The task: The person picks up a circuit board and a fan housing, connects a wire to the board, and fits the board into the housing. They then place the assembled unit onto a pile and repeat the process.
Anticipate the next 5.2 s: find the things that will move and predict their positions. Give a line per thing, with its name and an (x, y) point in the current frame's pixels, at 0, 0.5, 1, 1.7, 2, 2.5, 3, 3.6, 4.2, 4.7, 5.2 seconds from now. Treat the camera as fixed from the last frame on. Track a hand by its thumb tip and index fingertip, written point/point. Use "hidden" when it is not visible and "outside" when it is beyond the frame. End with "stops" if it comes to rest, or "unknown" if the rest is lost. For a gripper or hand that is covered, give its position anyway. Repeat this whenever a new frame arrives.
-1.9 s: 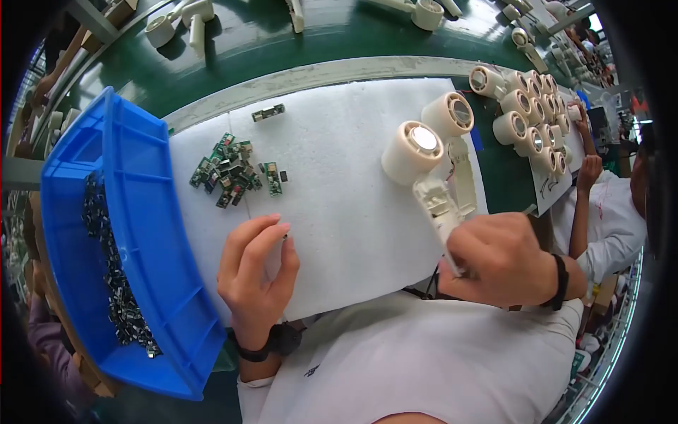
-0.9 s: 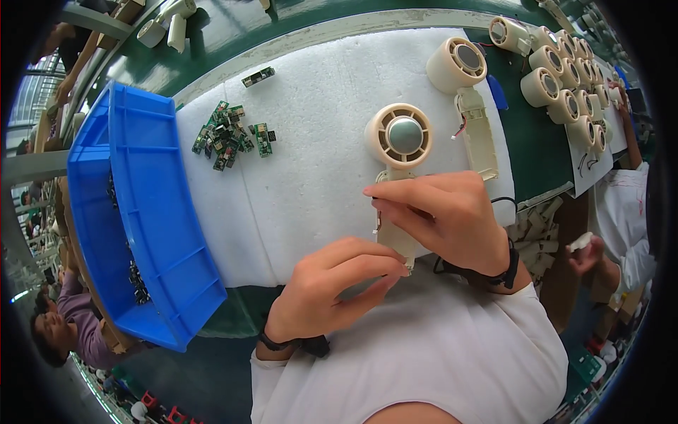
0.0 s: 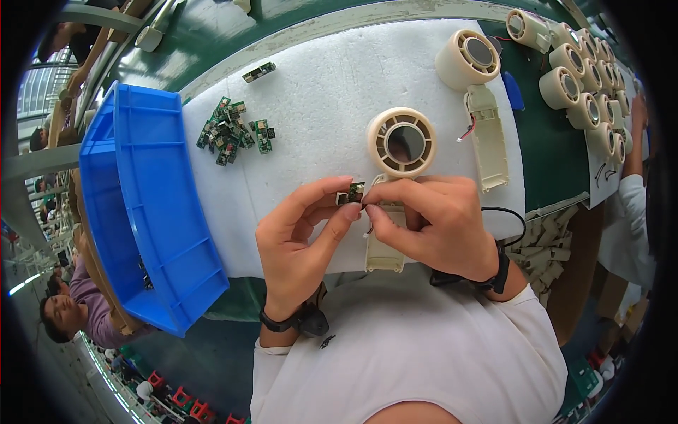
small green circuit board: (352, 194) (363, 202) (364, 203) (365, 218) (369, 222) (370, 206) (369, 204) (368, 202) (374, 208) (375, 211) (374, 222)
left hand: (352, 214)/(347, 181) (354, 218)/(355, 181) (353, 219)/(357, 190) (352, 233)/(362, 211) (356, 231)/(363, 207) (355, 223)/(359, 193) unknown
right hand: (377, 212)/(374, 199) (386, 212)/(388, 201) (387, 210)/(386, 201) (380, 224)/(377, 207) (380, 221)/(380, 207) (397, 230)/(385, 220) (387, 240)/(381, 228) (393, 223)/(390, 209) (400, 205)/(389, 195) (395, 211)/(384, 202) (384, 227)/(374, 214)

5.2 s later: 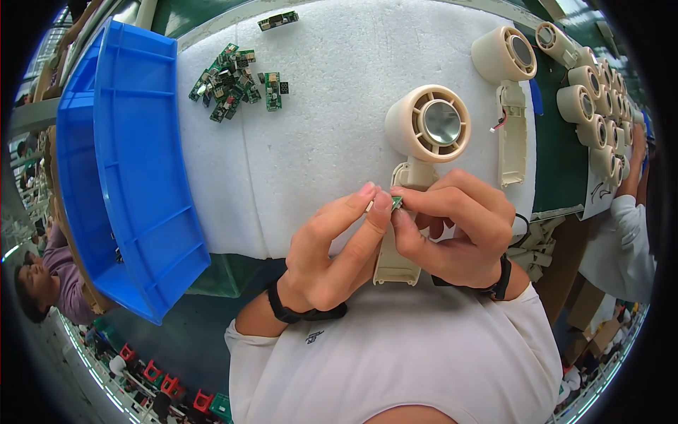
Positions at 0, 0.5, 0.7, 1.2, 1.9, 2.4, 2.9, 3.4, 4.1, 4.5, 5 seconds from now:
cream handheld fan housing: (417, 171) (410, 162) (417, 160) outside outside stops
small green circuit board: (392, 202) (380, 180) (367, 167) outside outside stops
cream handheld fan housing: hidden hidden hidden outside outside outside (406, 5) stops
cream handheld fan housing: hidden hidden hidden outside outside outside outside outside outside outside (573, 123)
left hand: (370, 212)/(386, 194) (360, 197)/(372, 170) (361, 197)/(365, 158) (251, 128)/(229, 100) (258, 130)/(249, 107) (275, 135)/(263, 112) (274, 133)/(262, 111) (282, 134)/(270, 113) (271, 124)/(263, 110) (257, 139)/(248, 121) (254, 143)/(248, 125)
right hand: (401, 210)/(399, 194) (399, 194)/(394, 181) (417, 166)/(413, 131) outside outside outside outside (136, 38)/(120, 47) outside outside (585, 148)/(585, 121)

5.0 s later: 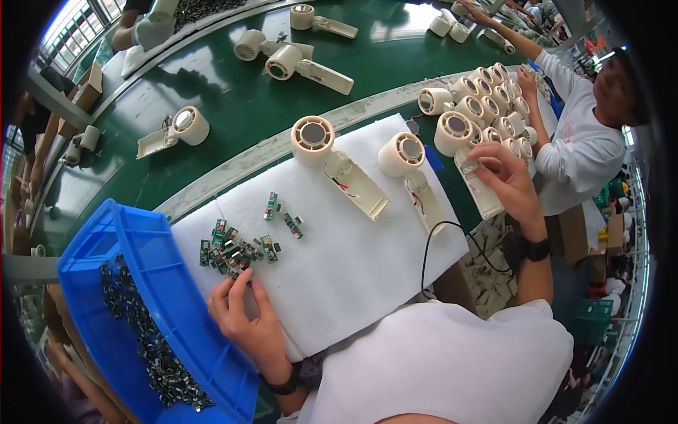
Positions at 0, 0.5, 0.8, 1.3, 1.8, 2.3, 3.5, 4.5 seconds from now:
cream handheld fan housing: (414, 180) (414, 180) (414, 180) (432, 202) (444, 189) (454, 179) stops
cream handheld fan housing: (333, 162) (333, 162) (333, 168) (384, 186) (434, 190) (434, 185) stops
cream handheld fan housing: (300, 67) (300, 67) (300, 67) (300, 67) (300, 67) (300, 67) (396, 227) (408, 223)
small green circuit board: hidden hidden hidden hidden hidden hidden (316, 285) (330, 236)
right hand: (480, 170)/(471, 154) (425, 163)/(413, 127) (320, 176)/(293, 129) (374, 179)/(356, 137) (423, 191)/(406, 143) (322, 111)/(317, 75) (393, 249)/(394, 233) (361, 239)/(362, 231)

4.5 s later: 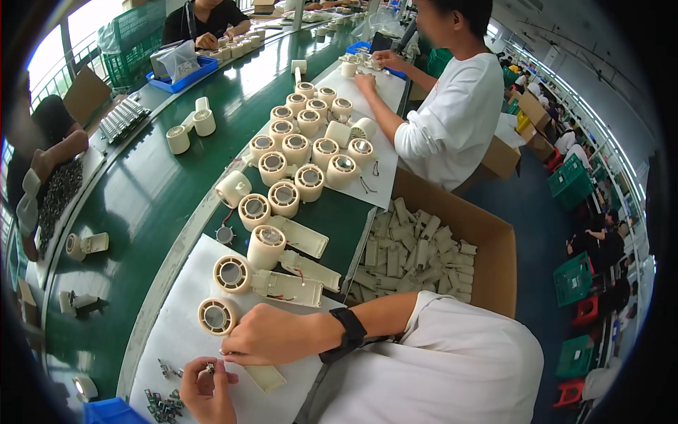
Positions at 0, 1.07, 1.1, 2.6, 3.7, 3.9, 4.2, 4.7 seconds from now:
cream handheld fan housing: (238, 339) (234, 333) (234, 333) (230, 335) (222, 340) stops
small green circuit board: (211, 368) (230, 352) (230, 352) (229, 347) (227, 342) (231, 345) stops
left hand: (217, 366)/(216, 360) (238, 362)/(224, 346) (238, 361)/(224, 346) (233, 361)/(223, 344) (231, 357)/(222, 339) (233, 357)/(224, 341) stops
right hand: (235, 357)/(234, 349) (248, 344)/(243, 339) (247, 343)/(243, 339) (245, 343)/(237, 338) (251, 348)/(242, 344) (254, 346)/(247, 345) (251, 337)/(248, 335) (245, 339)/(235, 333)

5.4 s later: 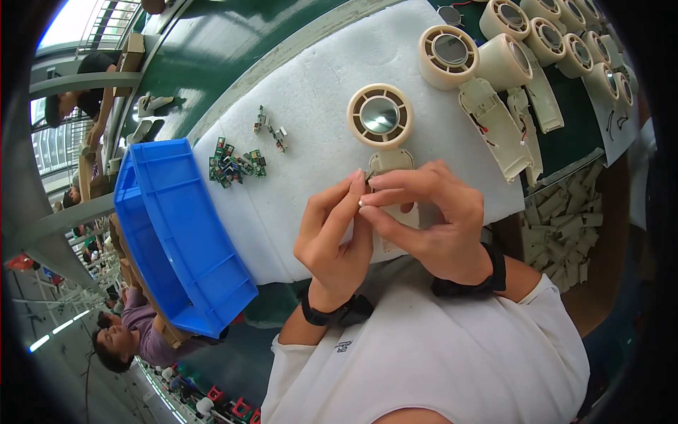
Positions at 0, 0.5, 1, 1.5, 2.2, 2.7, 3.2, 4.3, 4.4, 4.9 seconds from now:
cream handheld fan housing: (389, 159) (382, 161) (385, 165) (388, 164) (393, 161) (384, 155) (196, 49) (162, 109) stops
small green circuit board: (368, 180) (355, 183) (357, 191) (360, 193) (371, 187) (359, 181) (184, 61) (161, 122) stops
cream handheld fan housing: hidden hidden hidden hidden hidden (226, 0) (226, 0) (127, 39) (116, 83) (386, 149)
left hand: (361, 200)/(360, 178) (354, 198)/(347, 174) (357, 202)/(353, 179) (356, 205)/(354, 183) (359, 204)/(358, 184) (374, 207)/(344, 160) (197, 51)/(199, 51) (127, 36)/(114, 55) (97, 85)/(104, 91) (331, 105)/(309, 116)
right hand: (381, 206)/(385, 178) (388, 186)/(386, 154) (387, 186)/(393, 176) (384, 189)/(406, 190) (381, 193)/(401, 177) (379, 182)/(395, 166) (393, 163)/(404, 144) (392, 165)/(395, 132) (390, 166)/(402, 106) (387, 184)/(383, 138)

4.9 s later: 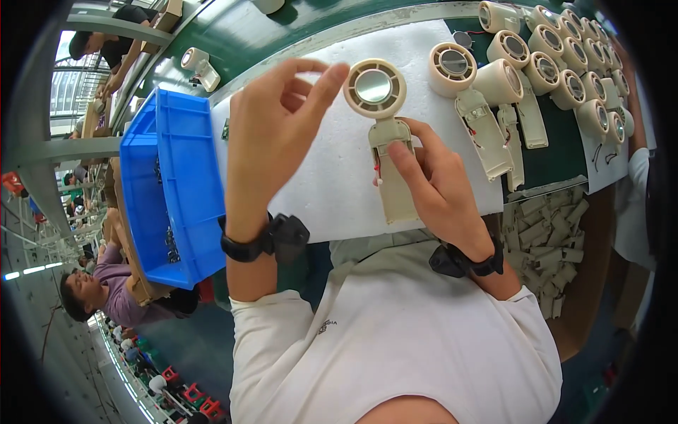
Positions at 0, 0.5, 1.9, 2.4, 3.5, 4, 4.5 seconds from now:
cream handheld fan housing: (387, 129) (391, 132) (389, 154) (410, 153) stops
small green circuit board: (283, 93) (283, 93) (283, 93) (283, 93) (370, 178) (372, 176) (371, 170)
left hand: (350, 79)/(328, 90) (372, 173)/(358, 165) (363, 197)/(356, 192) (284, 119)/(272, 108) (356, 188)/(363, 163) (361, 192)/(370, 163) (361, 185)/(369, 158)
right hand: (383, 157)/(385, 123) (395, 162)/(403, 142) (364, 179)/(367, 174) (387, 177)/(384, 165) (397, 179)/(387, 171) (399, 179)/(390, 169) (393, 179)/(390, 169)

